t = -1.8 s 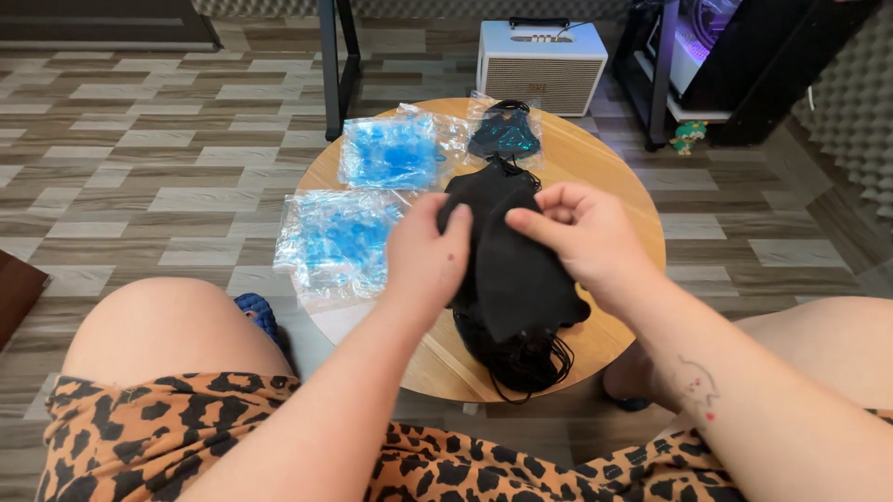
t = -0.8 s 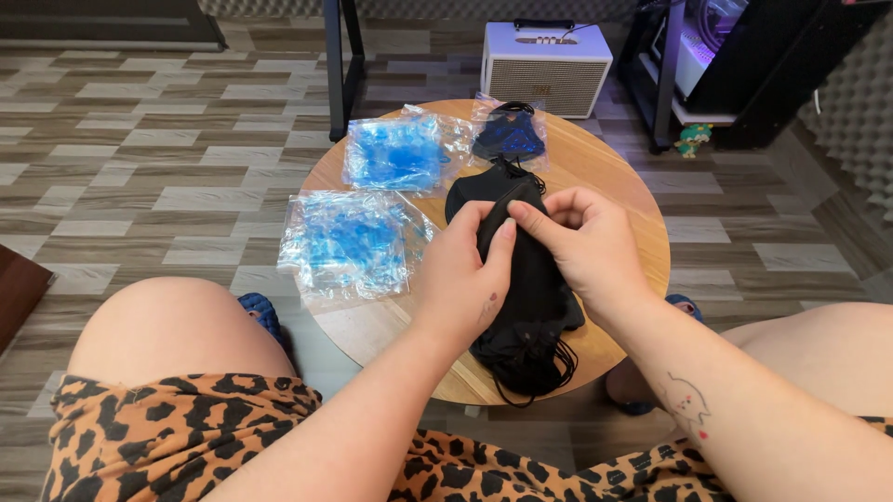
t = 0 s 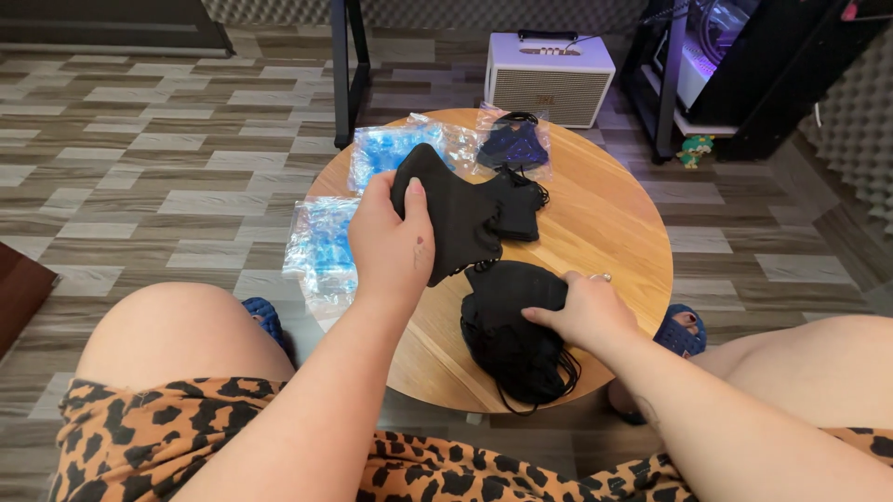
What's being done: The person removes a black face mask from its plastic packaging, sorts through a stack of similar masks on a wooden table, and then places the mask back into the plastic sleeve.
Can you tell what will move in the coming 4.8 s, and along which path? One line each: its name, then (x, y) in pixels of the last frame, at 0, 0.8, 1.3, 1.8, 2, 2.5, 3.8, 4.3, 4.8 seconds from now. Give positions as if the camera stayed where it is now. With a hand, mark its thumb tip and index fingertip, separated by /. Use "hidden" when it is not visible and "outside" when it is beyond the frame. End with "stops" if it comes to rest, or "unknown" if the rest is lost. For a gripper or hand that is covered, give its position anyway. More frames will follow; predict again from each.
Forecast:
stack of black face masks: (446, 216) (448, 221) (433, 229) (492, 260) (500, 258) (505, 262) (506, 242) (439, 213) (441, 219)
black face mask: (513, 300) (507, 289) (516, 271) (514, 271) (516, 268) (520, 270) hidden hidden hidden
left hand: (409, 183)/(415, 181) (410, 186)/(414, 187) (405, 198)/(402, 198) (460, 196)/(477, 208) (470, 203)/(486, 212) (477, 206)/(495, 216) (482, 204)/(474, 199) (401, 185)/(403, 188) (408, 188)/(406, 191)
right hand: (523, 316)/(564, 283) (526, 294)/(541, 277) (519, 237)/(519, 235) (515, 225)/(520, 236) (515, 222)/(522, 233) (511, 224)/(520, 234) (544, 204)/(528, 236) (528, 312)/(556, 288) (538, 293)/(554, 282)

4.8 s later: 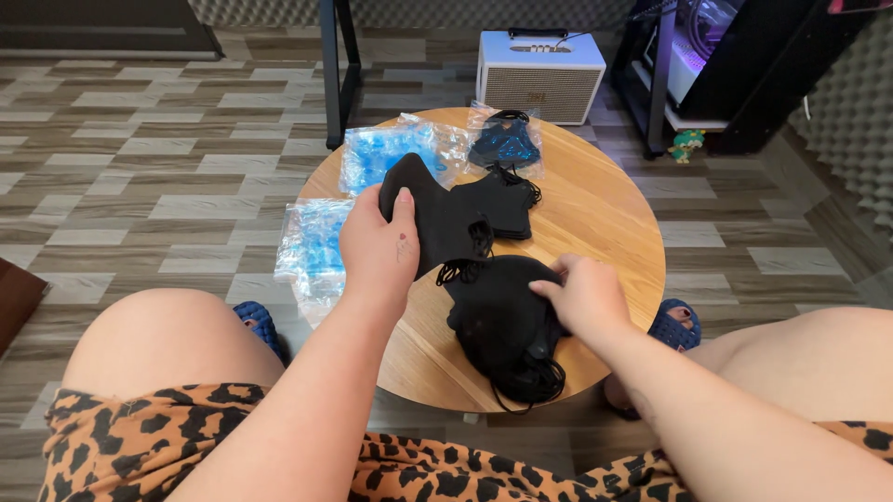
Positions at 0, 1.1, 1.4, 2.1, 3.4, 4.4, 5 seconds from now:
stack of black face masks: (434, 219) (495, 245) (509, 256) (512, 261) (474, 235) (380, 196) (488, 244)
black face mask: (505, 294) (527, 278) (527, 272) (530, 274) hidden hidden hidden
black face mask: hidden hidden hidden hidden (502, 312) (500, 262) (514, 272)
left hand: (399, 188)/(398, 190) (490, 207)/(500, 215) (482, 190)/(493, 210) (486, 193)/(505, 215) (440, 201)/(435, 202) (339, 170)/(341, 166) (482, 204)/(485, 202)
right hand: (534, 291)/(550, 279) (516, 218)/(532, 212) (521, 208)/(544, 210) (525, 210)/(554, 205) (526, 314)/(553, 291) (534, 236)/(542, 227) (523, 208)/(528, 210)

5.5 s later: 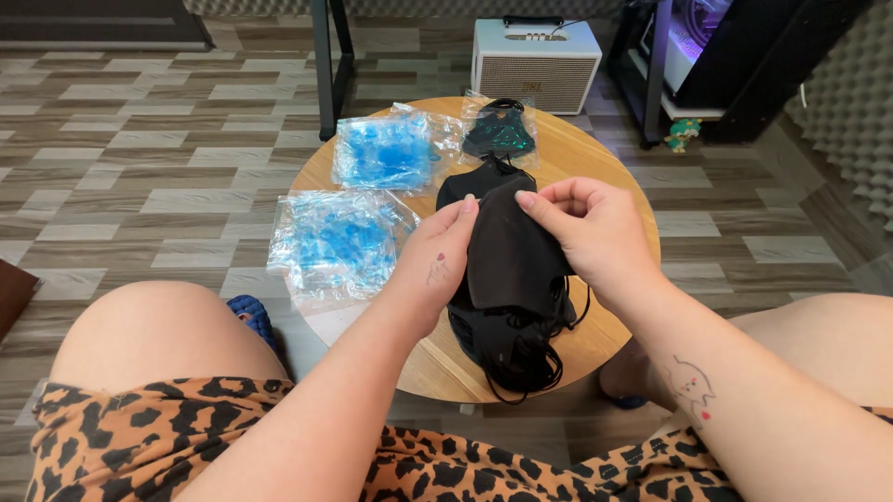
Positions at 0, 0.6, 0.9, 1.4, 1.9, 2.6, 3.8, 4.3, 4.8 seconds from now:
stack of black face masks: (500, 244) (508, 257) (493, 232) (478, 228) (473, 229) (438, 221) (498, 248) (508, 250) (510, 261)
black face mask: hidden hidden hidden (497, 315) (500, 311) (527, 236) (512, 259) (512, 256) hidden
left hand: (473, 188)/(488, 200) (511, 212)/(502, 209) (469, 200)/(465, 196) (451, 189)/(444, 188) (449, 192)/(439, 189) (416, 197)/(410, 201) (483, 173)/(483, 199) (502, 205)/(494, 199) (508, 213)/(492, 212)
right hand: (523, 197)/(535, 203) (522, 200)/(538, 206) (545, 209)/(553, 236) (518, 311)/(542, 280) (519, 301)/(537, 284) (544, 177)/(550, 198) (509, 217)/(526, 227) (507, 204)/(536, 201) (507, 216)/(500, 240)

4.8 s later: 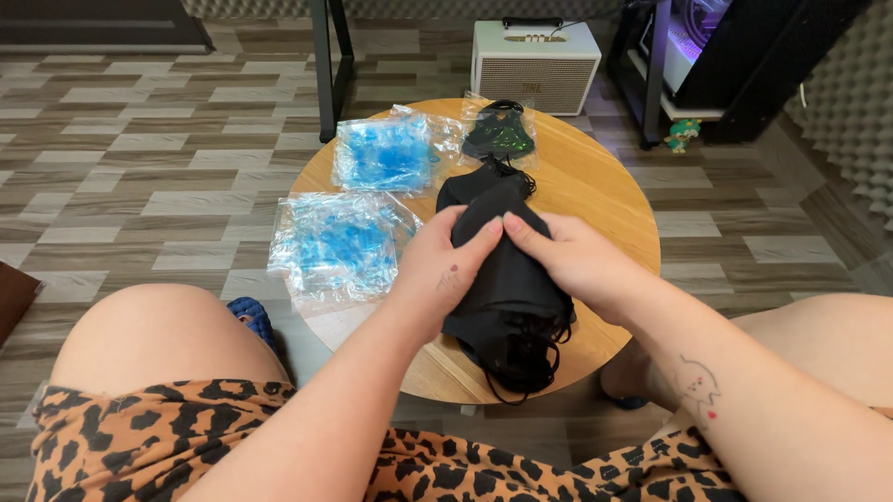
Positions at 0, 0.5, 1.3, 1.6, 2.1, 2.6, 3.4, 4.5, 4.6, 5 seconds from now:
stack of black face masks: (508, 262) (495, 234) (477, 226) (482, 233) (493, 237) (504, 235) (507, 229) (503, 235) (507, 225) (502, 220)
left hand: (506, 214)/(490, 213) (524, 181)/(482, 144) (413, 121)/(462, 146) (390, 129)/(443, 164) (377, 136)/(457, 145) (493, 175)/(482, 138) (487, 201)/(488, 165) (493, 187)/(476, 154) (472, 177)/(461, 146) (454, 168)/(450, 143)
right hand: (505, 217)/(499, 241) (523, 188)/(459, 232) (493, 202)/(448, 215) (494, 205)/(452, 215) (527, 177)/(528, 153) (526, 187)/(544, 186) (544, 174)/(548, 179) (579, 125)/(513, 158) (576, 130)/(565, 136) (554, 162)/(555, 137)

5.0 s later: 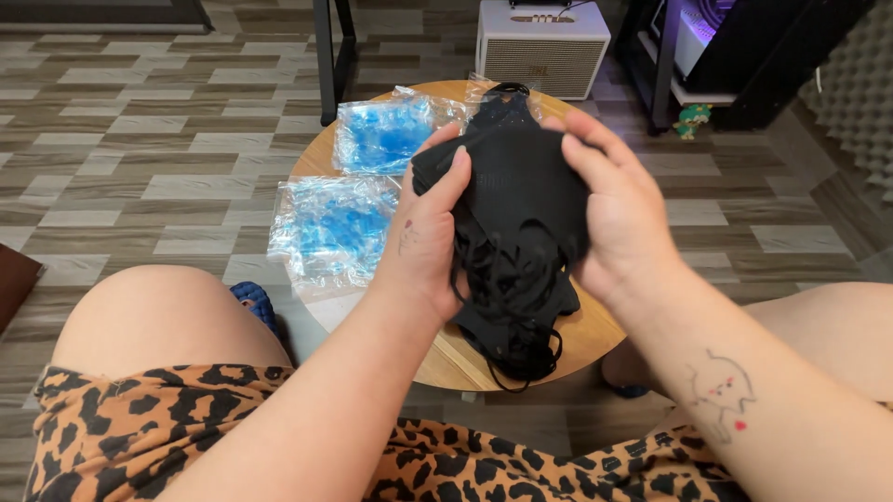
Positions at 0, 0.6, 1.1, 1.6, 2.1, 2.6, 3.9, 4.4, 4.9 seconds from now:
stack of black face masks: (511, 206) (521, 226) (496, 211) (514, 215) (522, 221) (531, 223) (537, 217) (530, 224) (552, 192)
clear plastic sleeve with blue print: (339, 229) (339, 229) (339, 229) (339, 229) (339, 229) (339, 229) (347, 229) (349, 231) (425, 114)
left hand: (462, 150)/(457, 125) (452, 133)/(488, 147) (412, 142)/(446, 141) (423, 132)/(474, 136) (485, 148)/(478, 149) (483, 152)/(483, 151) (366, 262)/(353, 269) (382, 252)/(391, 264) (466, 178)/(472, 194)
right hand: (566, 146)/(567, 119) (557, 160)/(562, 171) (634, 100)/(652, 106) (553, 131)/(563, 126) (545, 150)/(556, 143) (562, 142)/(555, 143) (554, 166)/(553, 182) (544, 174)/(542, 187) (580, 150)/(532, 167)

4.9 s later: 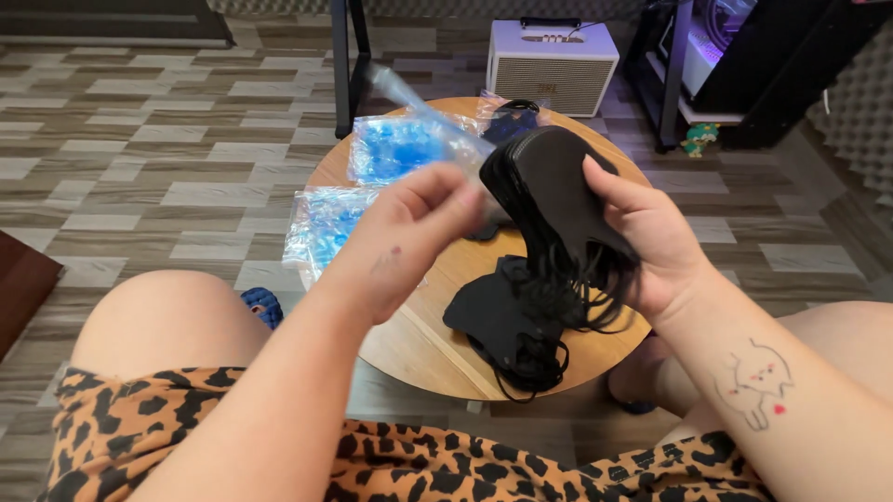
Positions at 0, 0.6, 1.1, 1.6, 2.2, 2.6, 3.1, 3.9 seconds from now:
stack of black face masks: (558, 206) (554, 262) (553, 265) (552, 267) (551, 269) (536, 279) (549, 298) (551, 307)
clear plastic sleeve with blue print: (440, 132) (471, 204) (469, 204) (471, 204) (472, 220) (466, 234) (469, 272) (484, 270)
left hand: (476, 191)/(482, 207) (403, 176)/(419, 163) (422, 207)/(433, 164) (427, 173)/(425, 188) (432, 179)/(440, 162) (429, 178)/(416, 189) (439, 201)/(425, 223) (496, 254)/(499, 217)
right hand: (585, 167)/(539, 182) (557, 223)/(535, 229) (559, 224)/(539, 232) (559, 226)/(539, 235) (568, 223)/(536, 231) (544, 231)/(522, 240) (522, 270)/(520, 278) (525, 288)/(532, 298)

